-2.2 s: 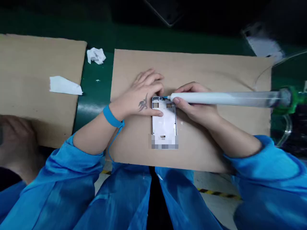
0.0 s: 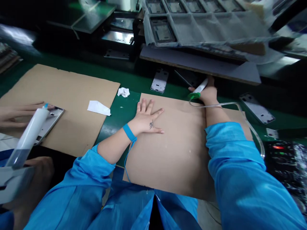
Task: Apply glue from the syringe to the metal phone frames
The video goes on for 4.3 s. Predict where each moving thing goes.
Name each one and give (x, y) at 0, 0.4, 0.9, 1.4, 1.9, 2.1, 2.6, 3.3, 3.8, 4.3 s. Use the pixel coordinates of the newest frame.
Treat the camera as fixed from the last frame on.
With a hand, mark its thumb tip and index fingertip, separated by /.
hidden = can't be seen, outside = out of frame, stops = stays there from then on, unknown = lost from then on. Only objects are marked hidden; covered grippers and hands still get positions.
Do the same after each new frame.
white glue syringe with green clamp: (200, 89) (199, 91) (221, 142) (189, 135) (222, 133) (221, 133) (218, 135) (218, 134) (219, 134) (221, 133)
metal phone frame: (186, 79) (188, 80) (184, 129) (175, 142) (175, 142) stops
left hand: (165, 134)/(162, 109) (165, 134)/(161, 108) (158, 118)/(159, 109) (173, 135)/(169, 118) (177, 141)/(171, 124) stops
right hand: (188, 91)/(205, 83) (193, 88)/(209, 83) (196, 139)/(205, 115) (177, 131)/(180, 113) (188, 129)/(182, 125) (179, 129)/(182, 124) (177, 130)/(179, 124) stops

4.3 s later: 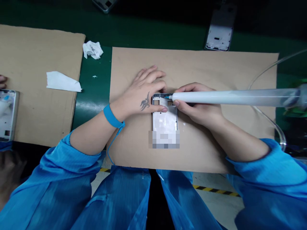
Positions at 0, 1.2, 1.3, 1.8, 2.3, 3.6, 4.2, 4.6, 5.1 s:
white glue syringe with green clamp: (236, 98) (238, 96) (238, 96) (232, 99) (236, 98) (155, 44) (186, 54) (197, 110) (230, 96)
metal phone frame: (106, 4) (106, 4) (106, 4) (106, 4) (106, 4) (154, 5) (170, 27) (171, 84) (154, 104)
left hand: (170, 114)/(164, 96) (170, 115)/(164, 96) (170, 114)/(164, 96) (168, 113)/(165, 95) (169, 113)/(164, 95) (147, 87)/(145, 68) (147, 88)/(141, 62) (140, 96)/(149, 57) (164, 103)/(163, 71)
right hand: (170, 102)/(175, 95) (172, 98)/(177, 92) (172, 98)/(177, 92) (169, 100)/(174, 91) (171, 98)/(177, 92) (147, 35)/(151, 11) (175, 43)/(192, 12) (181, 97)/(184, 82) (211, 81)/(193, 59)

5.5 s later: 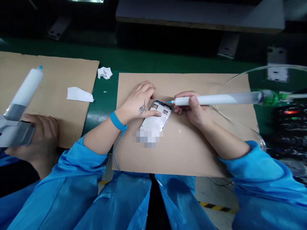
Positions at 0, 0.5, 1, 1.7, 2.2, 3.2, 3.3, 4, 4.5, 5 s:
white glue syringe with green clamp: (221, 100) (210, 106) (207, 109) (205, 111) (209, 109) (212, 106) (212, 105) (213, 106) (213, 105) (210, 107)
metal phone frame: (154, 123) (158, 126) stops
left hand: (162, 118)/(155, 100) (163, 123)/(153, 106) (162, 123)/(153, 107) (164, 123)/(155, 106) stops
right hand: (188, 97)/(176, 98) (168, 105)/(172, 103) (163, 109)/(169, 105) (163, 109)/(168, 105) (162, 109)/(169, 105) (162, 109)/(171, 106) (163, 109)/(171, 106) (165, 108)/(172, 105) (165, 106)/(172, 104) (164, 108)/(170, 104)

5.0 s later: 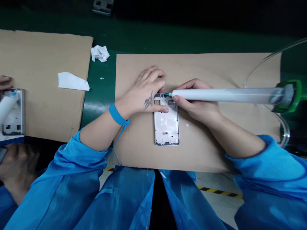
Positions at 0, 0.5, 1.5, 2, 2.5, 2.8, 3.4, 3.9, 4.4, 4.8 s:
white glue syringe with green clamp: (230, 95) (231, 95) (231, 96) (228, 113) (204, 113) (215, 76) (174, 67) (163, 31) (200, 41) (245, 97)
metal phone frame: (166, 119) (167, 119) (167, 120) (166, 119) (165, 111) (188, 63) (303, 14) stops
metal phone frame: (103, 6) (103, 6) (103, 6) (103, 6) (103, 6) (103, 6) (103, 6) outside (170, 21) (192, 87)
left hand: (170, 115)/(161, 96) (170, 116)/(160, 96) (170, 115)/(161, 96) (167, 104)/(162, 75) (156, 87)/(148, 62) (158, 93)/(151, 65) (159, 97)/(154, 67) (160, 111)/(162, 75) (155, 118)/(156, 75) (156, 106)/(135, 67)
right hand: (170, 97)/(177, 93) (170, 96)/(179, 93) (170, 99)/(180, 95) (181, 105)/(175, 91) (174, 97)/(179, 78) (196, 60)/(206, 47) (163, 57)/(165, 36) (155, 38)/(179, 9) (185, 53)/(215, 15) (211, 92)/(239, 70)

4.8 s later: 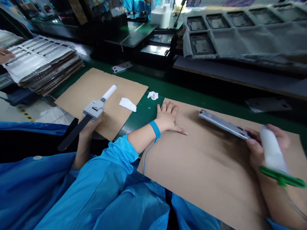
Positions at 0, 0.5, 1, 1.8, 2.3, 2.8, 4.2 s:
white glue syringe with green clamp: (273, 153) (255, 156) (236, 160) (258, 144) (249, 148) (248, 148) (254, 148)
metal phone frame: (224, 125) (212, 135) (197, 150) (204, 137) stops
left hand: (187, 135)/(176, 105) (183, 133)/(188, 120) (193, 132)/(194, 121) (196, 141)/(192, 127) (197, 143)/(193, 129) stops

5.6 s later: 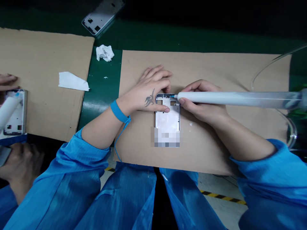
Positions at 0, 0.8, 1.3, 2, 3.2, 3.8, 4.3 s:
white glue syringe with green clamp: (240, 99) (234, 100) (238, 100) (233, 99) (199, 117) (168, 60) (181, 36)
metal phone frame: (167, 120) (167, 120) (168, 120) (168, 120) (167, 91) outside outside
left hand: (172, 115)/(167, 96) (172, 115)/(168, 95) (172, 114)/(168, 96) (171, 114)/(167, 96) (155, 75)/(158, 65) (166, 101)/(160, 69) (164, 100)/(160, 67)
right hand: (174, 99)/(182, 95) (172, 100)/(179, 94) (175, 98)/(182, 94) (172, 100)/(179, 93) (173, 100)/(174, 83) (153, 52)/(152, 29) (177, 35)/(199, 9)

